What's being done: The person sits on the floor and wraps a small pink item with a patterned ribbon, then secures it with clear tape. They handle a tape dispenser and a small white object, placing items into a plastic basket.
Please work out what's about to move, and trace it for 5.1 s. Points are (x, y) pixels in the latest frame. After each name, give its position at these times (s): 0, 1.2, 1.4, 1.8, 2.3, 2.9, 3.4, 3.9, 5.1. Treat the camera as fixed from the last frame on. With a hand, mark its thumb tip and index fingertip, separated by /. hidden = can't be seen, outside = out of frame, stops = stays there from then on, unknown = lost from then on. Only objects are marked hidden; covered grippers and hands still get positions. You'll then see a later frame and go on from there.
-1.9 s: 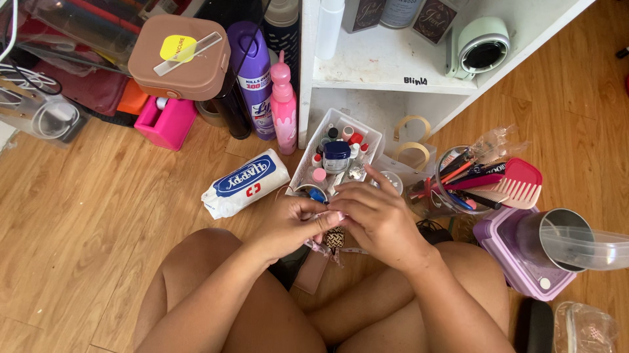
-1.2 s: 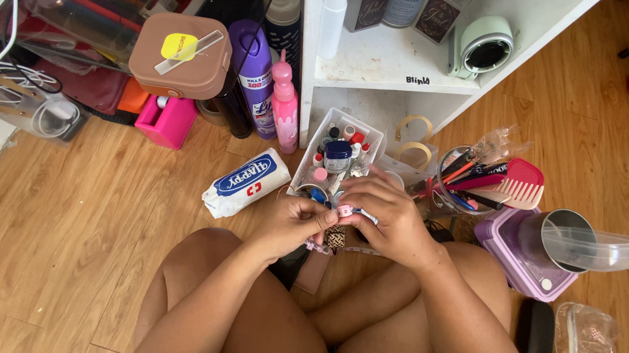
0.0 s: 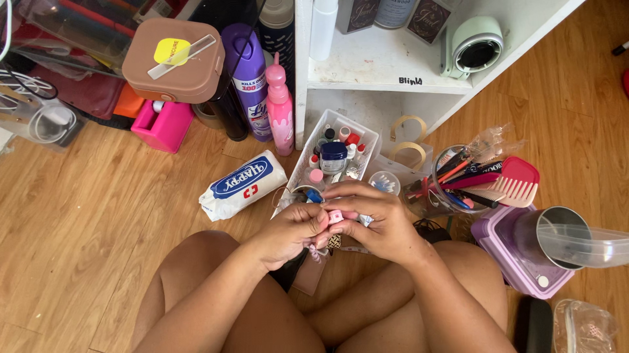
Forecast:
pink patterned measuring tape ribbon: (335, 217) (327, 209) (357, 190) (344, 178) (348, 202) (353, 190) (341, 191) (336, 202) (333, 222)
left hand: (326, 215)/(329, 229) (318, 204)/(332, 182) (319, 234)/(318, 227) (187, 177)/(175, 159) (337, 203)/(342, 172) (287, 208)/(287, 212) (302, 199)/(310, 174) (323, 209)/(328, 217) (330, 227)/(341, 222)
right hand: (334, 226)/(327, 206) (327, 216)/(323, 203) (413, 167)/(408, 156) (528, 146)/(516, 148) (353, 205)/(340, 198) (409, 180)/(402, 166) (344, 197)/(335, 193) (335, 211)/(332, 196) (331, 228)/(323, 215)

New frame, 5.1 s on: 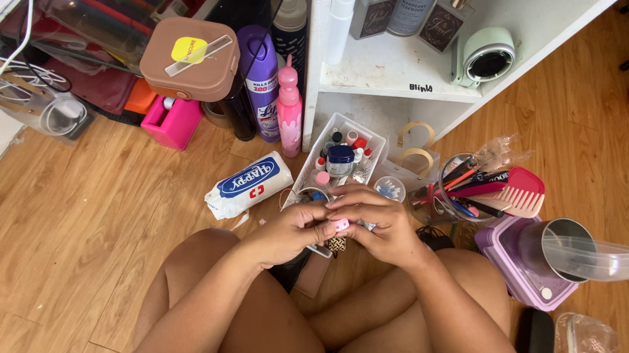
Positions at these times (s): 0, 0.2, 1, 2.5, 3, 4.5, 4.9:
left hand: (337, 229)/(347, 225) (336, 225)/(328, 222) (343, 225)/(338, 220) (342, 228)/(339, 222) (342, 229)/(331, 224) (351, 235)/(337, 224) (346, 233)/(349, 231)
right hand: (338, 230)/(332, 217) (345, 220)/(341, 209) (339, 224)/(339, 211) (340, 225)/(338, 209) (346, 226)/(339, 214) (345, 230)/(342, 218) (342, 235)/(343, 219)

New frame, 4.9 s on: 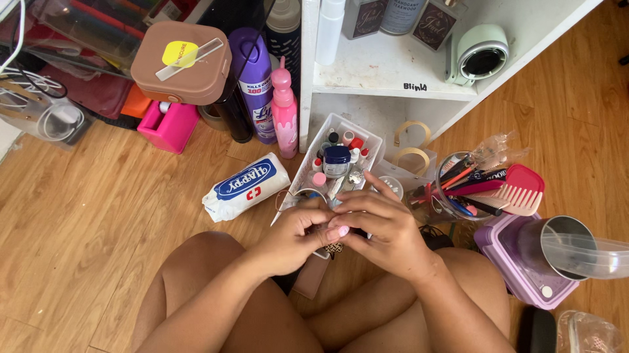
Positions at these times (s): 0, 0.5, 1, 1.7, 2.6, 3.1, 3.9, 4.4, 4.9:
pink patterned measuring tape ribbon: (341, 230) (357, 215) (340, 217) (335, 214) (331, 217) (343, 223) (338, 221) (327, 220) (341, 225)
left hand: (342, 233)/(345, 231) (317, 222)/(317, 216) (346, 235)/(329, 217) (341, 224)/(330, 225) (342, 227)/(322, 215) (333, 226)/(342, 224) (335, 223)/(344, 219) (345, 235)/(326, 224) (334, 225)/(341, 235)
right hand: (337, 235)/(338, 220) (354, 223)/(358, 208) (349, 223)/(348, 211) (346, 225)/(340, 216) (349, 227)/(339, 210) (345, 241)/(342, 210) (339, 232)/(338, 208) (346, 224)/(334, 215) (337, 232)/(332, 213)

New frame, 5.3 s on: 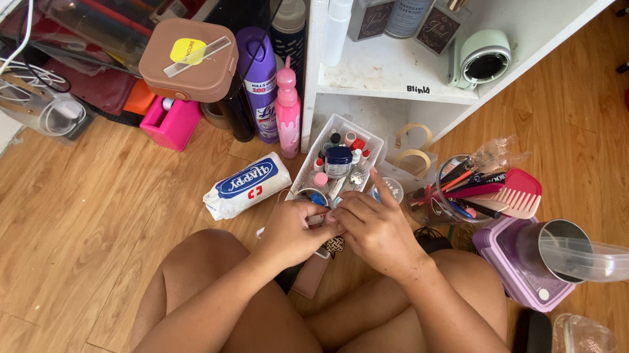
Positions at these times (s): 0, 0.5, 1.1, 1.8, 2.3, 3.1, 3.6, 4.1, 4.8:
pink patterned measuring tape ribbon: (325, 218) (343, 218) (330, 215) (344, 217) (330, 217) (342, 220) (326, 216) (346, 218) (333, 218)
left hand: (342, 228)/(329, 221) (337, 222)/(335, 223) (340, 227)/(332, 218) (331, 218)/(331, 222) (341, 228)/(328, 225) (334, 221)/(344, 222) (343, 225)/(332, 223) (334, 220)/(339, 223) (336, 221)/(327, 220)

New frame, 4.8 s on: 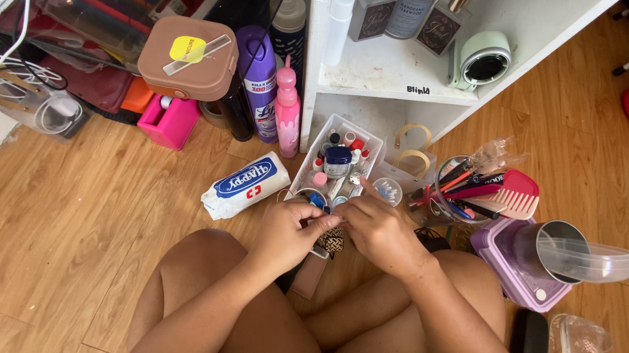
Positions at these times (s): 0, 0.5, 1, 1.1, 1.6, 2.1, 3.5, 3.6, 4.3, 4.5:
pink patterned measuring tape ribbon: (333, 218) (334, 219) (322, 201) (303, 190) (152, 167) (58, 162) (50, 180) (58, 178) (89, 159) (113, 155)
hot pink tape dispenser: (168, 122) (168, 122) (168, 122) (168, 122) (168, 122) (157, 111) (120, 174) (120, 177) (125, 191) (125, 191)
piece of clear tape: hidden hidden hidden hidden hidden hidden (166, 141) (169, 144) (138, 109) (145, 111)
left hand: (336, 220)/(327, 220) (340, 223)/(331, 220) (318, 197)/(321, 208) (299, 184)/(301, 202) (157, 162)/(164, 164) (61, 163)/(60, 154) (49, 177)/(63, 168) (55, 174)/(70, 166) (98, 158)/(90, 140) (128, 166)/(100, 136)
right hand: (343, 222)/(342, 213) (344, 224)/(337, 207) (327, 207)/(319, 192) (309, 196)/(296, 184) (164, 171)/(138, 156) (143, 156)/(135, 148) (166, 138)/(175, 132) (170, 138)/(178, 132) (151, 115)/(151, 116) (155, 141)/(155, 124)

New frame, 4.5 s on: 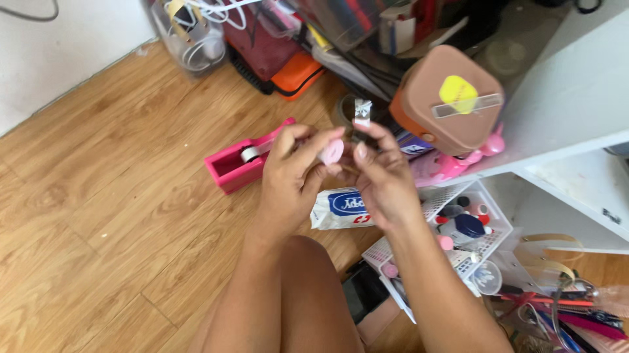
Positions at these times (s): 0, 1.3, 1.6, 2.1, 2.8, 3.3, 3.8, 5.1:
pink patterned measuring tape ribbon: (332, 151) (394, 189) (405, 195) (409, 197) (409, 199) (409, 200) (391, 195) (420, 206)
piece of clear tape: (363, 112) (437, 199) (410, 189) (415, 193) hidden hidden hidden hidden
left hand: (334, 166)/(338, 129) (386, 198)/(395, 188) (390, 207)/(405, 199) (404, 221)/(414, 205) (412, 243)/(424, 235) (408, 208)/(411, 188) (380, 185)/(381, 177) (411, 207)/(412, 197)
right hand: (360, 147)/(358, 125) (479, 212)/(470, 203) (435, 199)/(416, 201) (434, 197)/(421, 202) (406, 213)/(390, 211) (412, 198)/(401, 197) (441, 196)/(422, 187) (422, 210)/(451, 193)

